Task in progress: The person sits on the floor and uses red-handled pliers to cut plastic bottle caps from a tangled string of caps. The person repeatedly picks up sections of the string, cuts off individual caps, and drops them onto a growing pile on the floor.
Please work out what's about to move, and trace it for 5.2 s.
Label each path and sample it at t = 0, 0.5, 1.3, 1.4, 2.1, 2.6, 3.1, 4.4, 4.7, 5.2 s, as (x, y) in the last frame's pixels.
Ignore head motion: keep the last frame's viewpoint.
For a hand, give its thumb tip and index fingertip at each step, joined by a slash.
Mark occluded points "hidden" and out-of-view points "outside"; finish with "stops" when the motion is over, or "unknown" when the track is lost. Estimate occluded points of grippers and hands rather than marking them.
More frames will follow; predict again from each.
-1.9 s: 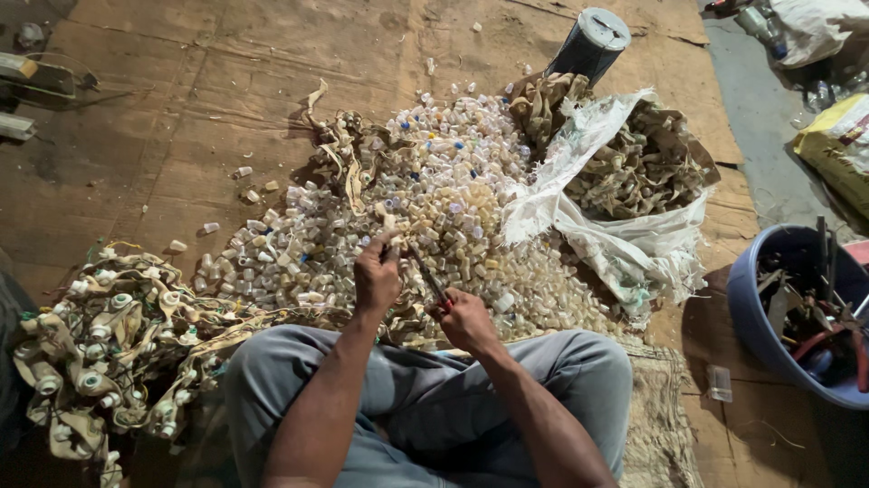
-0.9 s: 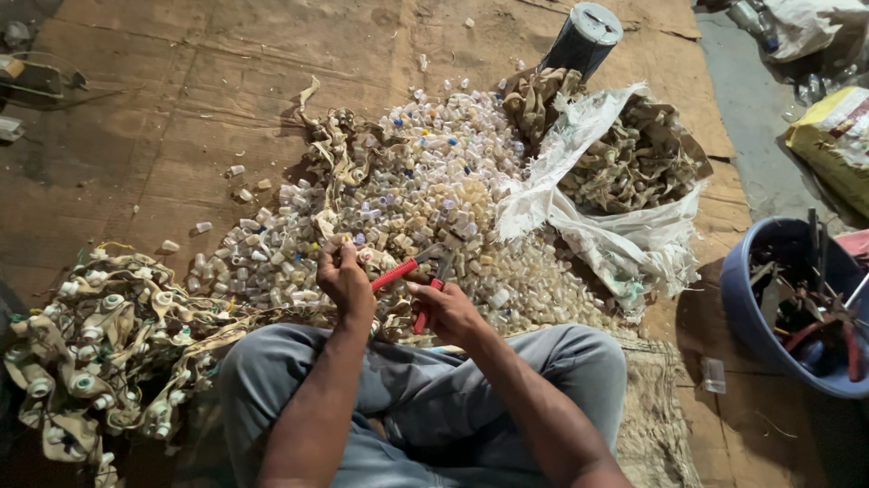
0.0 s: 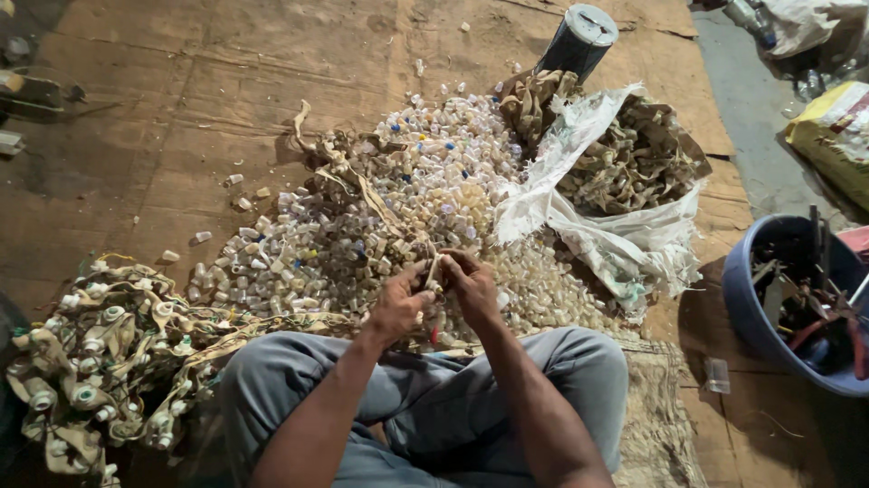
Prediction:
red-handled pliers: (436, 323) (436, 323) (436, 323) (439, 289) (447, 244) (424, 275) (412, 279) (413, 280) (428, 280) (442, 268)
long beige strip with bottle caps: (429, 264) (407, 257) (380, 247) (380, 245) (375, 241) (367, 235) (369, 235) (372, 236) (353, 238) (361, 239)
left hand: (431, 290)/(437, 263) (420, 264)/(403, 252) (409, 256)/(402, 257) (405, 255)/(400, 257) (396, 252)/(387, 252) (380, 239)/(367, 241) (385, 242)/(375, 243) (380, 241)/(370, 244) (358, 235)/(354, 238) (375, 241)/(366, 241)
right hand: (448, 261)/(442, 254) (433, 270)/(429, 270) (452, 285)/(464, 272) (463, 298)/(472, 285) (456, 295)/(457, 279) (441, 320)/(439, 310) (434, 327)/(431, 322) (413, 310)/(425, 322) (424, 300)/(428, 311) (443, 292)/(439, 290)

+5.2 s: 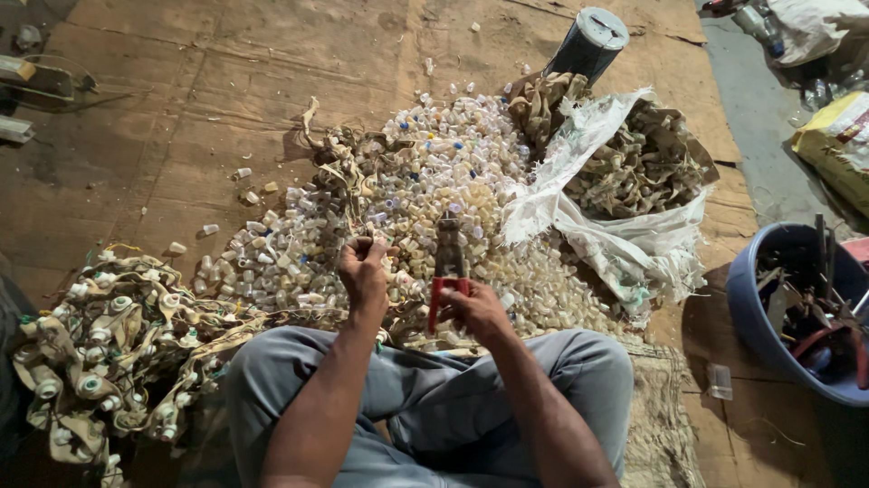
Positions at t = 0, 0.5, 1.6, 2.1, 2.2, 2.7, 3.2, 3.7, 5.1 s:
red-handled pliers: (449, 268) (455, 289) (451, 293) (452, 284) (453, 280) (465, 264) (453, 275) (449, 274) (430, 291)
long beige strip with bottle caps: (368, 237) (400, 247) (400, 245) (392, 242) (391, 242) (388, 245) (370, 246) (379, 242) (388, 239)
left hand: (382, 240)/(372, 239) (390, 260)/(405, 258) (411, 255)/(402, 246) (399, 246)/(392, 240) (396, 244)/(389, 238) (405, 254)/(389, 246) (370, 244)/(363, 240) (375, 237)/(378, 236) (388, 247)/(381, 242)
right hand: (448, 292)/(444, 290) (456, 269)/(465, 254) (448, 261)/(446, 251) (446, 297)/(456, 301) (446, 295)/(450, 293) (443, 280)/(441, 272) (423, 304)/(414, 298) (452, 301)/(451, 306) (450, 323)/(441, 313)

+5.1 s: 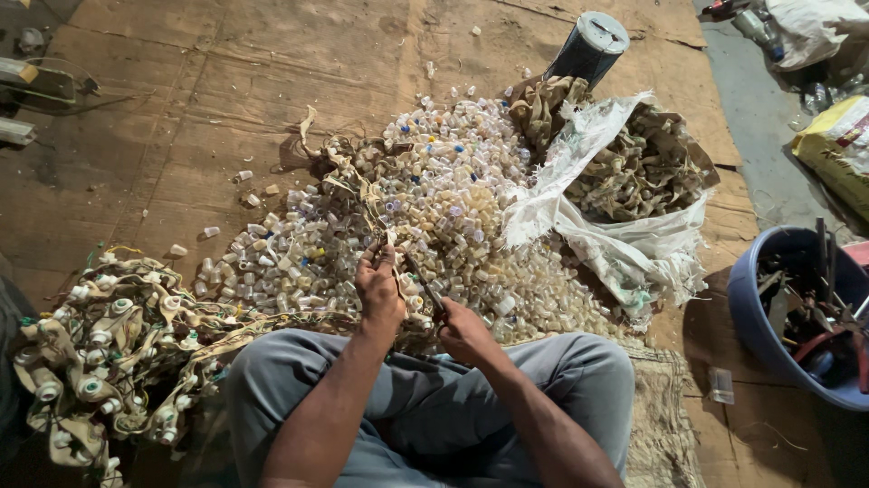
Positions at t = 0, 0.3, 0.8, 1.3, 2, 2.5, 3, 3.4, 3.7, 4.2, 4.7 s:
red-handled pliers: (430, 293) (430, 291) (428, 291) (450, 289) (467, 270) (461, 304) stops
long beige strip with bottle caps: (388, 241) (389, 241) (389, 241) (374, 244) (386, 254) (416, 265) (412, 280) (399, 252) (388, 224) (395, 227) (344, 208)
left hand: (388, 249)/(381, 244) (391, 249)/(385, 243) (387, 246)/(383, 242) (372, 243)/(370, 238) (379, 262)/(387, 261) (409, 280)/(406, 283) (413, 289)/(419, 288) (398, 269)/(410, 273) (377, 250)/(387, 247) (309, 250)/(323, 238) (352, 246)/(365, 251)
right hand: (450, 325)/(441, 315) (445, 318)/(443, 312) (434, 314)/(439, 323) (440, 291)/(448, 313) (456, 278)/(456, 283) (443, 269)/(438, 258) (426, 299)/(424, 291) (424, 243)/(419, 243) (414, 208)/(406, 196) (489, 123)/(474, 115) (372, 95)/(377, 60)

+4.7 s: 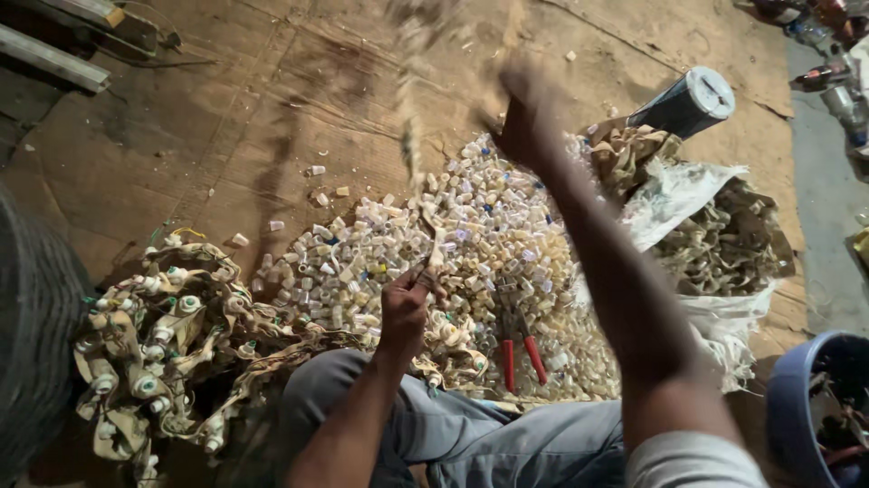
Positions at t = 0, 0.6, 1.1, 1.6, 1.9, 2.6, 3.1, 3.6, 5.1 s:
red-handled pliers: (516, 336) (516, 336) (516, 336) (516, 336) (510, 338) (517, 312) (508, 316) (487, 326) (483, 332)
long beige strip with bottle caps: (429, 230) (470, 286) (460, 288) (446, 278) (449, 282) (441, 278) (415, 267) (423, 265) (391, 259)
left hand: (430, 272)/(442, 280) (470, 295)/(466, 306) (465, 298)/(455, 293) (458, 292)/(449, 286) (465, 292)/(458, 291) (455, 290)/(447, 291) (425, 279)/(422, 281) (435, 275)/(427, 272) (396, 268)/(388, 268)
right hand: (476, 115)/(492, 80) (493, 303)/(481, 297) (486, 310)/(475, 306) (509, 309)/(501, 303) (500, 347)/(527, 326) (508, 317)/(493, 322) (491, 329)/(487, 339) (488, 366)/(489, 357) (474, 362)/(483, 379)

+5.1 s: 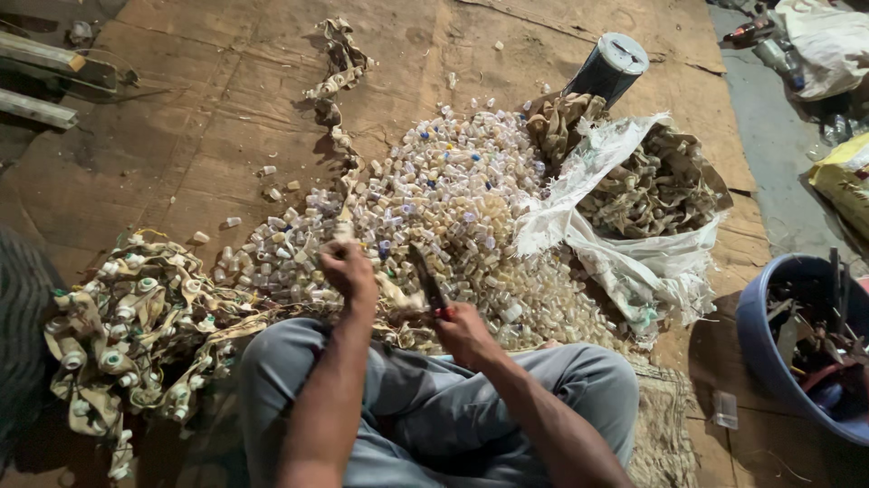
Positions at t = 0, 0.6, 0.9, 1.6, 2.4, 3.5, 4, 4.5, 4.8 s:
red-handled pliers: (430, 286) (462, 266) (444, 277) (459, 272) (455, 316) (452, 286) (448, 276) (477, 256) (448, 284)
long beige strip with bottle caps: (345, 236) (386, 242) (374, 236) (403, 246) (418, 263) (405, 253) (380, 246) (386, 244) (385, 241)
left hand: (350, 243)/(343, 245) (398, 250)/(394, 249) (380, 249)/(379, 245) (409, 256)/(407, 246) (431, 274)/(430, 274) (421, 262)/(419, 265) (396, 250)/(399, 249) (399, 247)/(396, 245) (399, 246)/(393, 240)
right hand: (425, 314)/(437, 330) (448, 271)/(435, 273) (432, 282)/(425, 293) (464, 294)/(468, 296) (443, 275)/(435, 273) (457, 299)/(471, 306) (444, 282)/(444, 300) (464, 272)/(462, 275) (463, 309)/(448, 302)

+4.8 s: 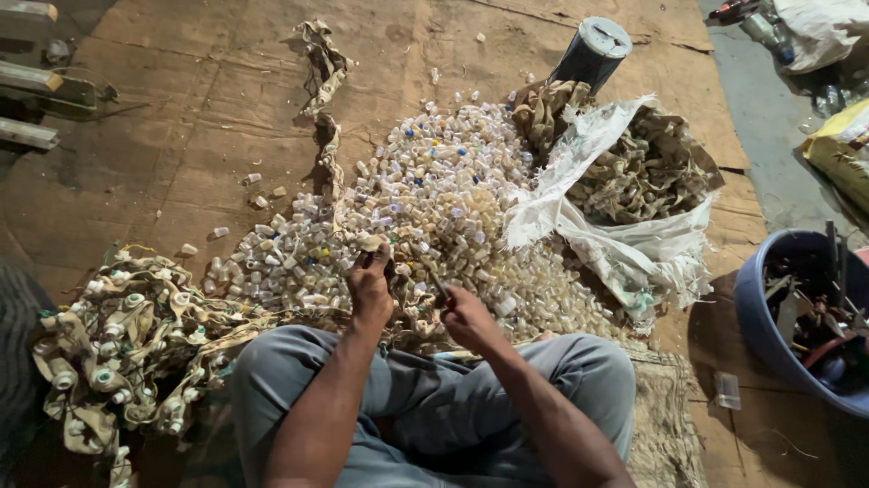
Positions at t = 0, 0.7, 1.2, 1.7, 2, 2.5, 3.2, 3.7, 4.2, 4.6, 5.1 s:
red-handled pliers: (437, 283) (429, 285) (429, 284) (428, 283) (425, 282) (425, 290) (439, 279) (445, 264) (445, 267) (455, 282) (486, 294)
long beige strip with bottle caps: (372, 244) (377, 246) (381, 251) (380, 250) (377, 248) (322, 233) (378, 253) (361, 248) (389, 244) (402, 261) (418, 254)
left hand: (386, 249)/(380, 243) (389, 250)/(387, 245) (390, 252)/(387, 263) (390, 252)/(390, 255) (386, 249)/(387, 252) (329, 236)/(338, 248) (388, 259)/(396, 260) (373, 258)/(378, 262) (395, 270)/(396, 245) (396, 259)/(406, 257) (408, 269)/(413, 268)
right hand: (453, 308)/(439, 302) (445, 311)/(437, 310) (447, 313)/(438, 310) (428, 309)/(442, 307) (418, 303)/(432, 316) (419, 314)/(433, 326) (434, 275)/(419, 282) (439, 277)/(435, 279) (444, 297)/(435, 285) (457, 286)/(463, 276) (439, 263)/(440, 243)

